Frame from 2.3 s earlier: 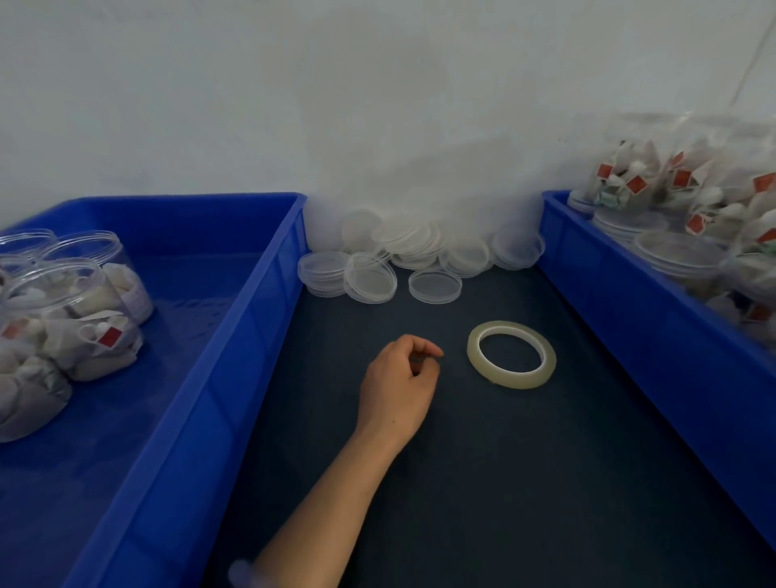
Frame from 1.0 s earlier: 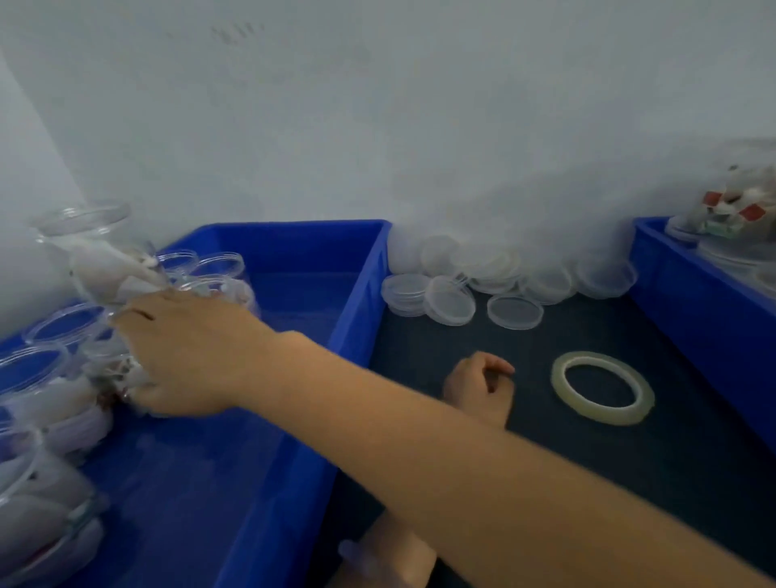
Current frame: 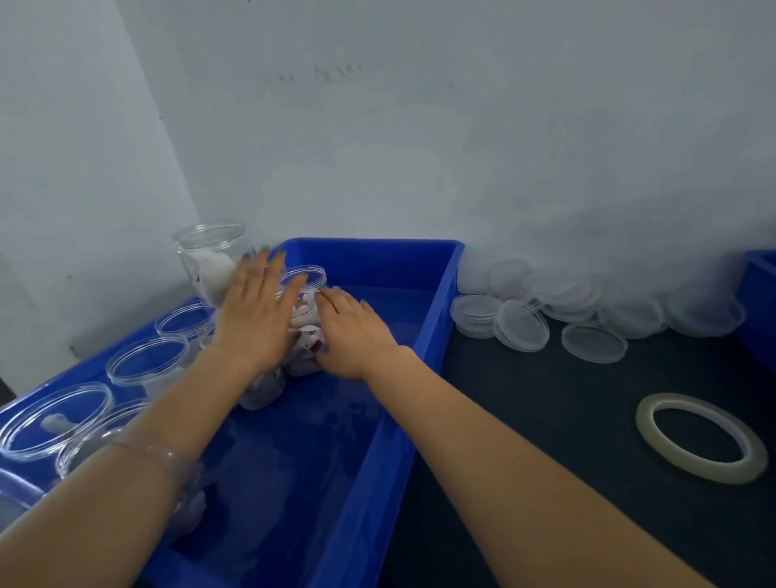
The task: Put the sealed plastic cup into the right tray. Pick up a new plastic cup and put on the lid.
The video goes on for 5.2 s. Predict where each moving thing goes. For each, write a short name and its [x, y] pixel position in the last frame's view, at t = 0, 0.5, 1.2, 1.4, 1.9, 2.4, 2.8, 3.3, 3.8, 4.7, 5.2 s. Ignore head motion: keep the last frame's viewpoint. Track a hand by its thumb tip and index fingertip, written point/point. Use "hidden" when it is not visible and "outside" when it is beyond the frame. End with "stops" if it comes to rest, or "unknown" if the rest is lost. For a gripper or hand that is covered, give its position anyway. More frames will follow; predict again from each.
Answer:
clear plastic cup of sachets: [216, 263] [252, 270] [530, 363] [585, 389] [599, 399] [598, 398] [611, 404] [607, 405] [601, 402] [601, 425] [587, 419]
round translucent plastic lid: [594, 342] [594, 342] [594, 342] [594, 342] [594, 342] [616, 329] [596, 344] [602, 362] [610, 366] [591, 347] [568, 360]
left hand: [300, 316]/[292, 260] [255, 258]/[243, 241] [605, 429]/[571, 341] [651, 391]/[586, 315] [651, 389]/[591, 335] [650, 387]/[588, 331] [670, 398]/[566, 306] [663, 401]/[592, 324] [662, 402]/[586, 342] [570, 350]/[597, 342] [607, 360]/[571, 329]
right hand: [318, 348]/[320, 286] [280, 318]/[310, 237] [519, 395]/[575, 300] [537, 422]/[607, 343] [611, 389]/[597, 355] [623, 338]/[625, 330] [637, 293]/[593, 295] [643, 352]/[603, 354] [574, 459]/[592, 383] [620, 433]/[575, 403] [565, 451]/[581, 374]

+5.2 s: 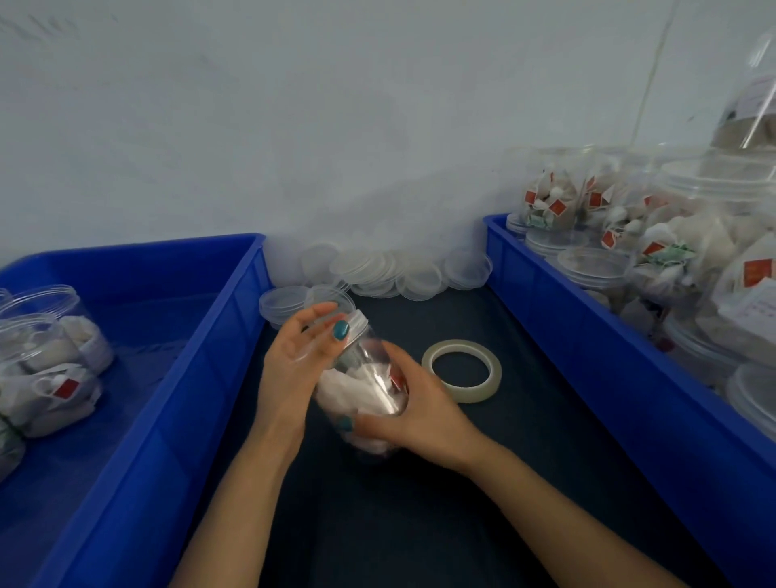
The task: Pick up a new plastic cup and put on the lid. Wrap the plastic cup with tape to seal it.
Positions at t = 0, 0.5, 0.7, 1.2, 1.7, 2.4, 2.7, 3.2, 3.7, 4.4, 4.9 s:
roll of clear tape: [461, 371] [461, 371] [461, 371] [461, 371] [461, 371] [461, 371] [461, 371] [460, 345] [437, 326] [447, 322] [445, 322]
clear plastic cup of sachets: [360, 386] [364, 367] [363, 372] [368, 401] [375, 416] [370, 380] [383, 380] [404, 378] stops
round translucent plastic lid: [333, 336] [333, 337] [333, 340] [342, 351] [345, 353] [349, 344] [368, 342] [396, 338] [391, 332] stops
left hand: [349, 329]/[339, 305] [363, 337]/[344, 305] [370, 347]/[349, 311] [368, 370]/[376, 317] [369, 353]/[379, 318] [381, 357]/[370, 312] [403, 364]/[370, 299] [426, 368]/[402, 317] [424, 357]/[399, 349] [419, 360]/[411, 372] [406, 346]/[388, 352]
right hand: [344, 422]/[360, 345] [353, 412]/[376, 316] [349, 426]/[371, 325] [365, 444]/[361, 367] [380, 437]/[356, 396] [361, 440]/[369, 343] [393, 456]/[398, 336] [469, 353]/[470, 355] [436, 363]/[427, 342] [443, 360]/[436, 333] [437, 362]/[433, 343]

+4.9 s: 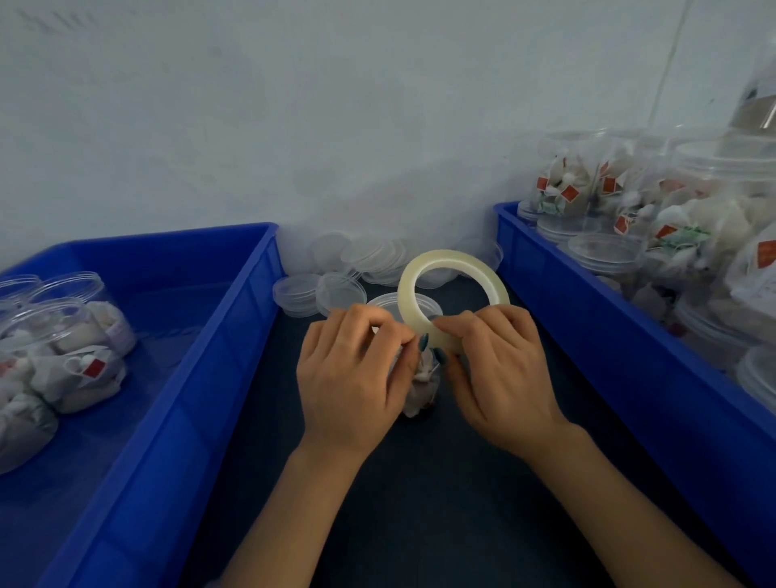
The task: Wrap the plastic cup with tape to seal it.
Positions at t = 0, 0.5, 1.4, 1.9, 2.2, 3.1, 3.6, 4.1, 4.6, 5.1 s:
roll of clear tape: [452, 298] [504, 299] [496, 313] [494, 316] [490, 316] [492, 314] [494, 310] [504, 311] [478, 332] [502, 302]
round translucent plastic lid: [401, 313] [401, 313] [401, 313] [401, 313] [401, 315] [407, 314] [426, 315] [425, 329] [407, 324] [414, 328]
left hand: [415, 326]/[397, 333] [398, 354]/[370, 365] [355, 349]/[336, 367] [369, 351]/[355, 344] [408, 351]/[347, 293] [383, 271]/[395, 264] [446, 312]/[429, 286] [441, 339]/[456, 303] [441, 351]/[442, 295] [432, 368]/[446, 298]
right hand: [446, 343]/[441, 324] [497, 322]/[508, 325] [474, 321]/[504, 327] [476, 320]/[500, 323] [472, 321]/[494, 327] [474, 318]/[491, 328] [490, 319]/[496, 331] [472, 317]/[503, 321] [446, 333]/[464, 346] [481, 322]/[507, 336]

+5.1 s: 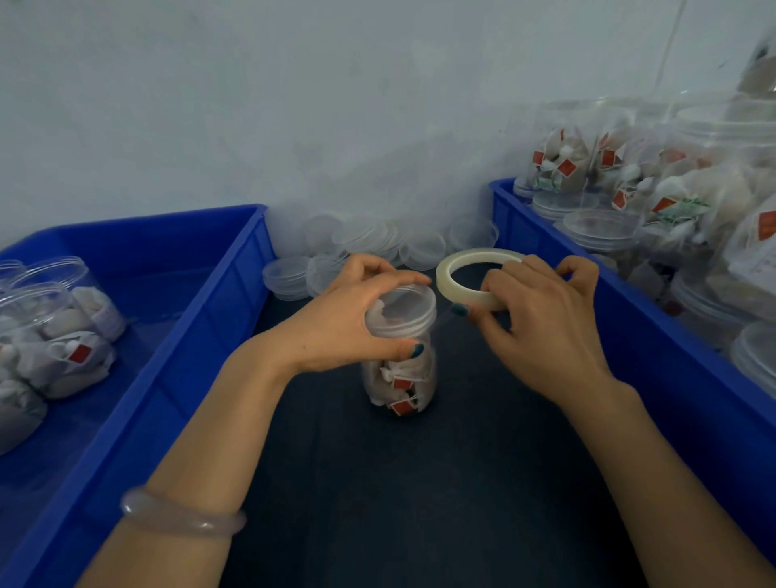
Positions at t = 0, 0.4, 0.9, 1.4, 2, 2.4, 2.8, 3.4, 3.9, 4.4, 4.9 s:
roll of clear tape: [483, 279] [474, 281] [462, 291] [473, 287] [468, 281] [463, 296] [476, 296] [459, 316] [451, 297] [438, 291] [436, 278]
clear plastic cup of sachets: [400, 352] [399, 354] [395, 359] [389, 352] [396, 349] [400, 353] [385, 353] [393, 362] [395, 368] [401, 369] [400, 362]
left hand: [417, 350]/[432, 277] [406, 362]/[436, 284] [450, 338]/[423, 273] [427, 336]/[398, 262] [409, 356]/[410, 262] [452, 322]/[412, 273] [417, 345]/[416, 276] [455, 334]/[428, 298] [430, 324]/[422, 275] [438, 314]/[409, 292] [433, 308]/[405, 292]
right hand: [468, 302]/[495, 316] [446, 310]/[475, 313] [453, 312]/[452, 320] [452, 307]/[475, 309] [454, 308]/[465, 312] [455, 310]/[451, 322] [454, 308]/[487, 327] [448, 315]/[446, 318] [432, 304]/[431, 321] [449, 305]/[435, 315] [443, 311]/[437, 308]

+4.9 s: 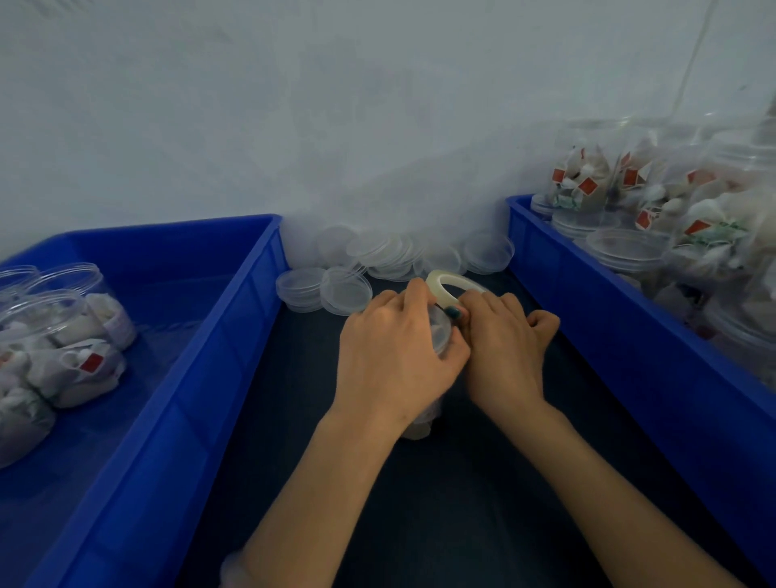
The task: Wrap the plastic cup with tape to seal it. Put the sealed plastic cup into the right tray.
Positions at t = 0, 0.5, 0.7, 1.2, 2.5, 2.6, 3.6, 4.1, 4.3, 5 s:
roll of clear tape: [458, 295] [454, 278] [471, 325] [465, 337] stops
clear plastic cup of sachets: [422, 382] [421, 381] [427, 382] [423, 371] hidden hidden outside hidden hidden hidden
left hand: [458, 327]/[429, 309] [457, 330]/[433, 305] [465, 339]/[452, 316] [422, 288]/[428, 287] [382, 348]/[418, 356] [398, 361]/[423, 357] [427, 395]/[449, 385] unknown
right hand: [463, 329]/[459, 326] [466, 292]/[458, 309] [449, 344]/[448, 349] [441, 325]/[431, 291] unknown

